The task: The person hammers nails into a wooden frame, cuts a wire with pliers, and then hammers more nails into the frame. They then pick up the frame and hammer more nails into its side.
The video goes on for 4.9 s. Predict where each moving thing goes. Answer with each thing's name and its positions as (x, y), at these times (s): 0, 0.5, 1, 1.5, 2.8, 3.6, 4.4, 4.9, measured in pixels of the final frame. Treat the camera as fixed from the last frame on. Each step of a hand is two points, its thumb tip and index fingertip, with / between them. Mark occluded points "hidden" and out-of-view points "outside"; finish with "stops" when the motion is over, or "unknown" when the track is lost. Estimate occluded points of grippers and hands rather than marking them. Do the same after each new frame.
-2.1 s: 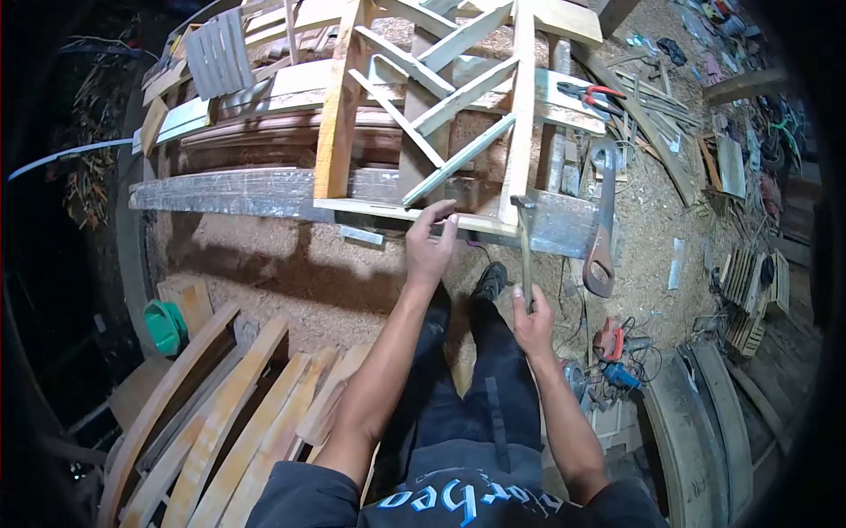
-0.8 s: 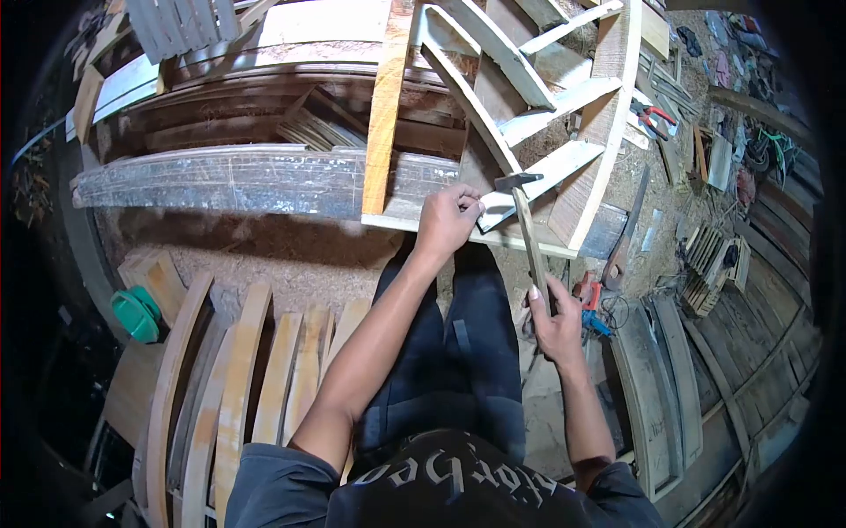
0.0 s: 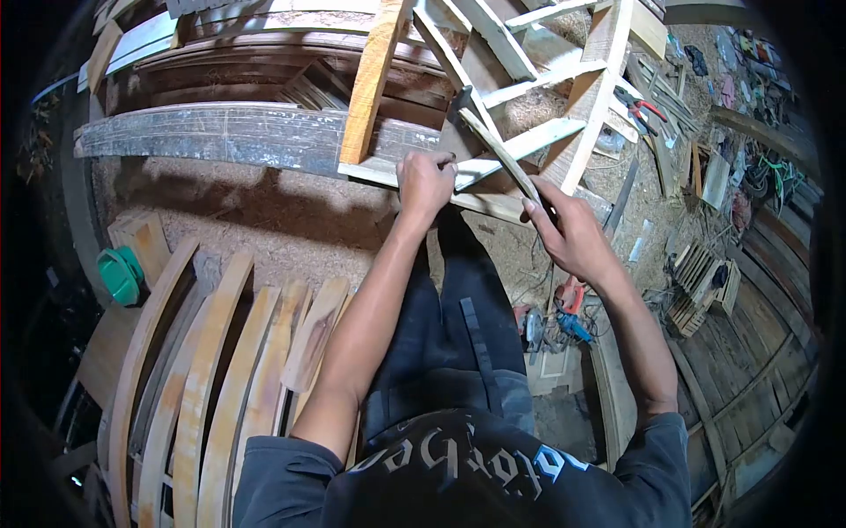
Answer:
hammer with wooden handle: (496, 148) (504, 173) (501, 168) (486, 145) (470, 131) (473, 126) (461, 118) (468, 128)
right hand: (531, 205)/(527, 185) (528, 224)/(525, 203) (532, 220)/(528, 201) (531, 194)/(518, 170) (534, 158)/(525, 154) (537, 165)/(531, 159) (537, 159)/(525, 147) (539, 170)/(526, 150)

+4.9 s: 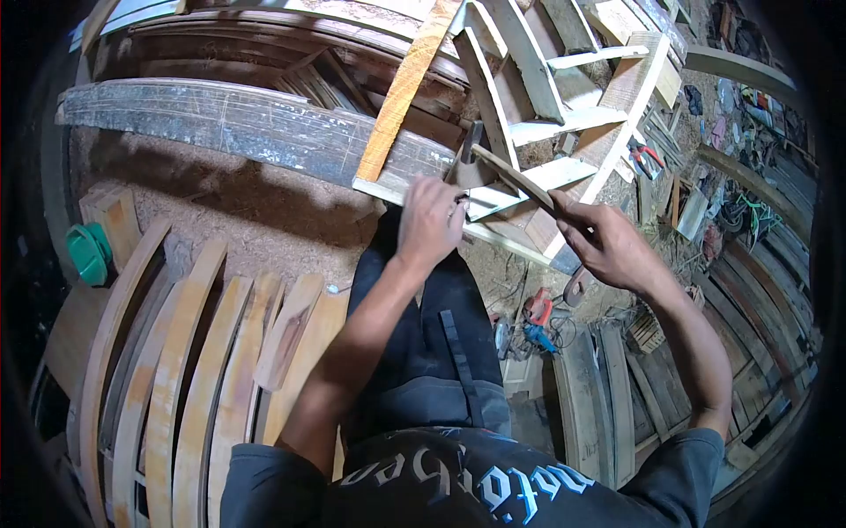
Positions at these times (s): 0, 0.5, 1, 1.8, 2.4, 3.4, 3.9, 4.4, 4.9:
hammer with wooden handle: (506, 172) (510, 154) (512, 196) (504, 187) (503, 166) (510, 166) (508, 198) (504, 194) (500, 184)
left hand: (463, 206)/(455, 186) (417, 107)/(380, 83) (465, 205)/(463, 200) (464, 204)/(466, 205) (464, 204)/(466, 208) (468, 215)/(456, 194) (476, 226)/(471, 204) stops
right hand: (569, 228)/(556, 203) (570, 218)/(562, 195) (564, 247)/(558, 223) (568, 223)/(553, 200) (566, 235)/(553, 211) (562, 234)/(555, 206) (556, 249)/(549, 219) (567, 230)/(555, 206) (563, 217)/(551, 195)

